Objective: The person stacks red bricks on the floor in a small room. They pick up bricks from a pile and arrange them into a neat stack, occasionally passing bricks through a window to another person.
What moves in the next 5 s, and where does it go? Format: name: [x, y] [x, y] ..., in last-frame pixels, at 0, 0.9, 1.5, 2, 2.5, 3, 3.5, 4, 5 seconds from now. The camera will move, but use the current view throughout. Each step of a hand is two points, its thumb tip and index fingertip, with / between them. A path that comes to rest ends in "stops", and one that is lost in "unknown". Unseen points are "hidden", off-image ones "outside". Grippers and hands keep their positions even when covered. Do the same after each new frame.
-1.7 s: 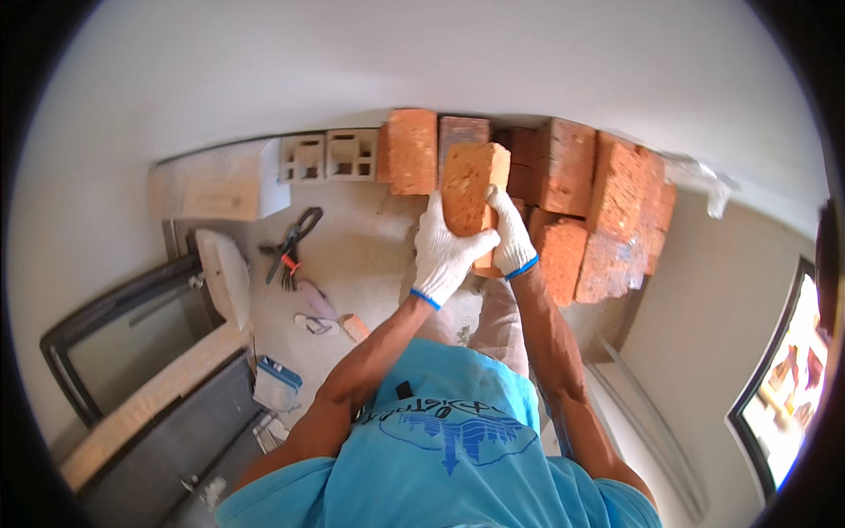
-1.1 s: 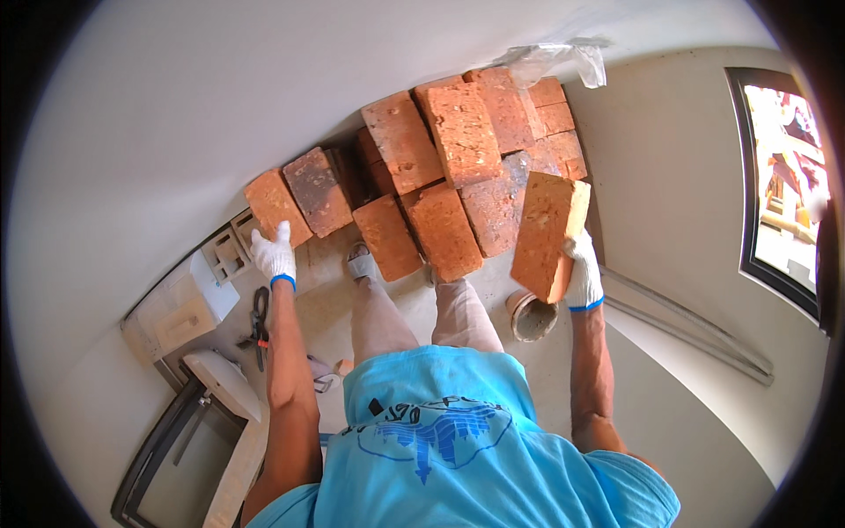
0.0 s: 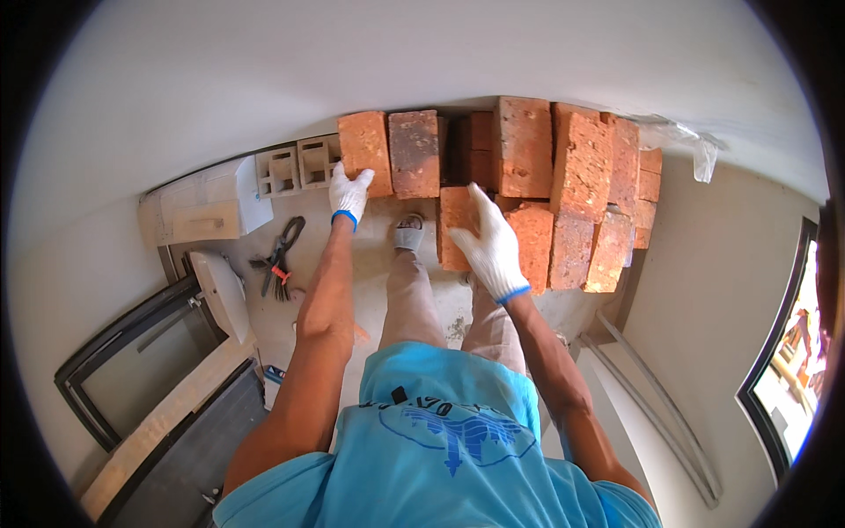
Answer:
dark scorched red brick: [415, 153] [418, 149] [412, 150] [458, 214] [668, 274] [644, 208] [627, 187] [641, 193] [648, 183]
left hand: [369, 171]/[352, 161] [376, 172]/[357, 163] [370, 173]/[361, 166] [366, 173]/[358, 162] [346, 170]/[333, 162] [340, 173]/[325, 165] [334, 174]/[327, 168] [356, 156]/[349, 158] [385, 159]/[345, 152]
right hand: [455, 230]/[477, 186] [415, 156]/[436, 152] [410, 161]/[434, 157] [462, 246]/[485, 221] [661, 295]/[672, 284] [649, 223]/[649, 214] [634, 197]/[633, 189] [655, 213]/[662, 206] [504, 274]/[503, 253]

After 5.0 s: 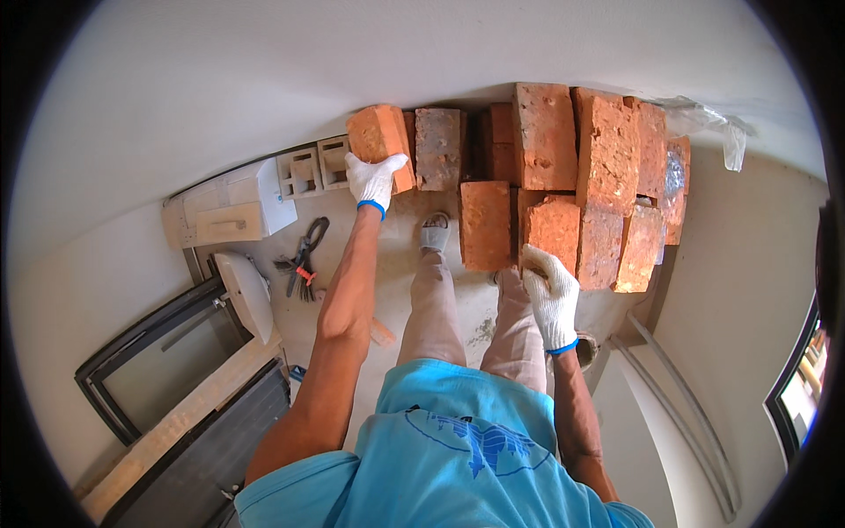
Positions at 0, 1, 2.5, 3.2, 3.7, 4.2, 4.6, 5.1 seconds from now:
orange brick: [380, 145] [661, 318] [662, 242] [662, 236] [670, 242] stops
red-orange brick: hidden [394, 149] [394, 149] [394, 149] [394, 149] [386, 136] [389, 133] [406, 192]
left hand: [402, 155]/[363, 150] [635, 362]/[633, 282] [607, 164]/[581, 113] [611, 163]/[577, 112] [536, 152]/[486, 114] [416, 146]/[361, 146] [414, 141]/[358, 136] [409, 191]/[387, 169]
right hand: [528, 273]/[528, 251] [643, 334]/[642, 303] [643, 240]/[668, 221] [657, 234]/[672, 219] [648, 303]/[665, 290] [551, 395]/[556, 388] [525, 395]/[526, 389] [554, 347]/[565, 328]

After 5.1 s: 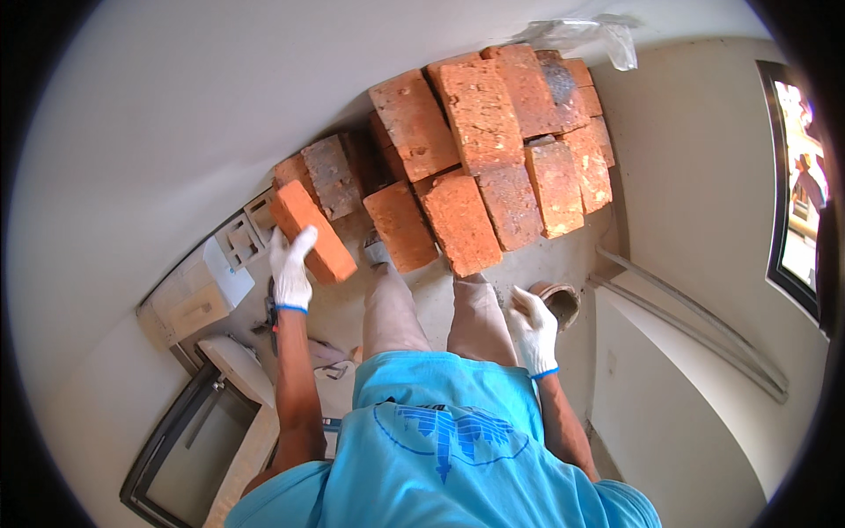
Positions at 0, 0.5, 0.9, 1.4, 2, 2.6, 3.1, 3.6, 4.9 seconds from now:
red-orange brick: [313, 231] [541, 211] [605, 182] [574, 167] [593, 164] stops
gray-faced brick: [333, 177] [333, 177] [333, 177] [333, 177] [333, 177] [333, 177] [328, 168] [323, 184] [582, 181]
left hand: [312, 230]/[293, 216] [562, 243]/[520, 183] [559, 232]/[543, 194] [427, 251]/[414, 230] [350, 245]/[322, 246] [325, 192]/[289, 189] [364, 173]/[302, 176] [347, 192]/[297, 187] [575, 214]/[553, 139]
right hand: [513, 313]/[516, 292] [526, 261]/[578, 213] [617, 201]/[625, 168] [594, 174]/[597, 156] [551, 171]/[570, 137] [530, 169]/[544, 140] [528, 171]/[543, 141] [519, 170]/[536, 141] [497, 349]/[497, 344]

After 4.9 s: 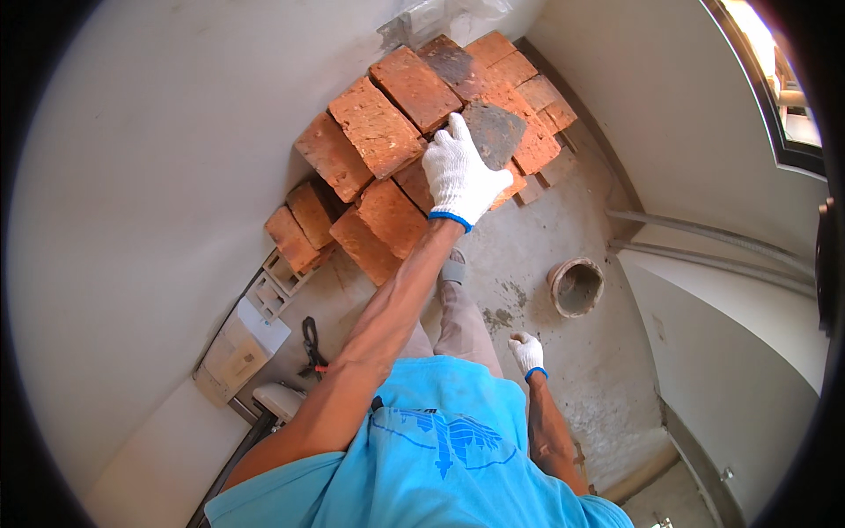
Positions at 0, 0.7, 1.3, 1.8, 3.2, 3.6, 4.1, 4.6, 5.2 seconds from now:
gray-faced brick: [486, 141] [485, 140] [481, 142] [473, 153] stops
mottled orange brick: [292, 238] [292, 238] [292, 238] [292, 238] [291, 233] [291, 232] [287, 231] [289, 277] [457, 255]
left hand: [504, 177]/[449, 117] [488, 174]/[457, 112] [487, 177]/[465, 122] [312, 258]/[279, 265] [306, 218]/[271, 238] [306, 218]/[272, 235] [303, 223]/[277, 236] [284, 263]/[276, 253] [439, 240]/[419, 200]
right hand: [510, 340]/[512, 336] [507, 324]/[509, 318] [513, 312]/[512, 305] [518, 338]/[516, 334] [494, 378]/[495, 377] [493, 379]/[494, 377] [491, 379]/[491, 376] [443, 319]/[440, 304] [463, 288]/[482, 249]

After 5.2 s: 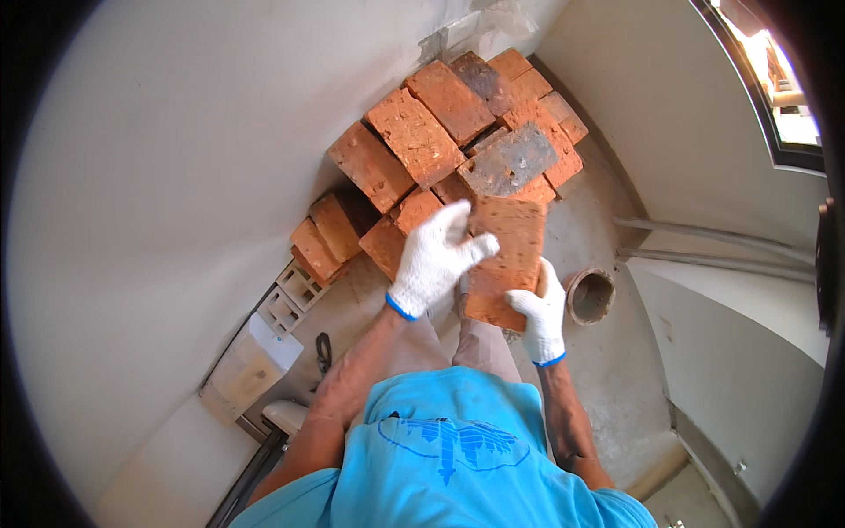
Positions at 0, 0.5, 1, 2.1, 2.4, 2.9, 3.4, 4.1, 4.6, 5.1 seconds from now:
gray-faced brick: [508, 162] [508, 162] [508, 162] [375, 311] [351, 368] [346, 384] [380, 304] [510, 172] [490, 164] [490, 164]
mottled orange brick: [506, 261] [537, 302] [563, 291] [548, 193] [485, 115] [453, 101] stops
left hand: [490, 247]/[464, 209] [449, 179]/[452, 136] [489, 174]/[474, 125] [397, 328]/[343, 295] [372, 375]/[322, 359] [366, 388]/[320, 381] [408, 319]/[348, 289] [517, 210]/[495, 153] [497, 221]/[489, 182] [366, 288]/[333, 288]
right hand: [510, 293]/[522, 257] [546, 329]/[545, 298] [567, 319]/[569, 290] [562, 218]/[564, 184] [502, 126]/[498, 108] [466, 99]/[464, 84] [460, 237]/[453, 212] [553, 311]/[551, 301] [535, 274]/[543, 252] [465, 140]/[472, 111]

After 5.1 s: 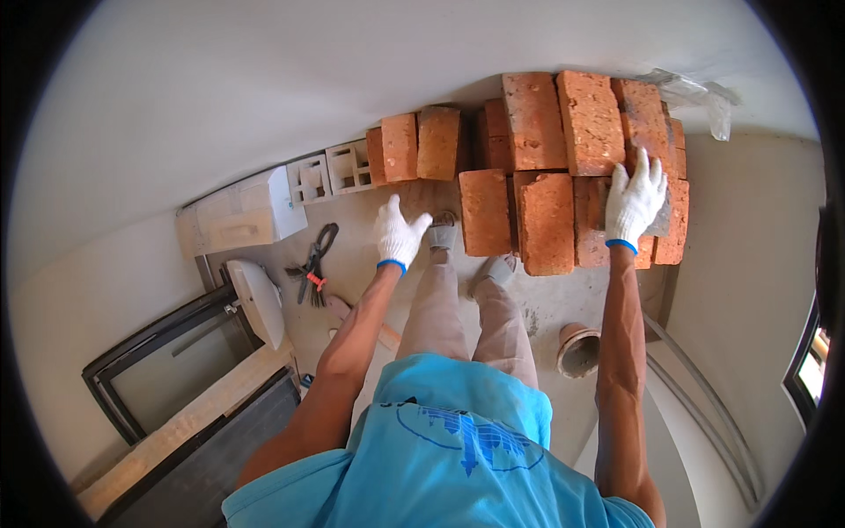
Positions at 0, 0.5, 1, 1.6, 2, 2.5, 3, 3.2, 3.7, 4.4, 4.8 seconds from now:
yellowish brown brick: [437, 143] [438, 133] [427, 142] [504, 228] [649, 216] [656, 211] [630, 214] stops
pale orange brick: [400, 147] [400, 147] [400, 147] [400, 147] [400, 147] [400, 147] [400, 147] [400, 147] [400, 140] [398, 161] [452, 178]
left hand: [428, 217]/[394, 195] [461, 151]/[408, 128] [443, 149]/[396, 128] [504, 263]/[483, 177] [626, 251]/[649, 167] [638, 238]/[665, 183] [424, 219]/[390, 196] [409, 197]/[370, 178] [423, 157]/[371, 146] [403, 164]/[395, 159] [446, 204]/[422, 151]
right hand: [621, 166]/[644, 150] [624, 173]/[643, 154] [620, 172]/[640, 153] [623, 234]/[647, 222] [517, 377]/[521, 375] [566, 340]/[575, 330] [627, 162]/[654, 143] [632, 169]/[647, 150] [641, 175]/[648, 155] [636, 173]/[651, 155] [653, 180]/[682, 170]

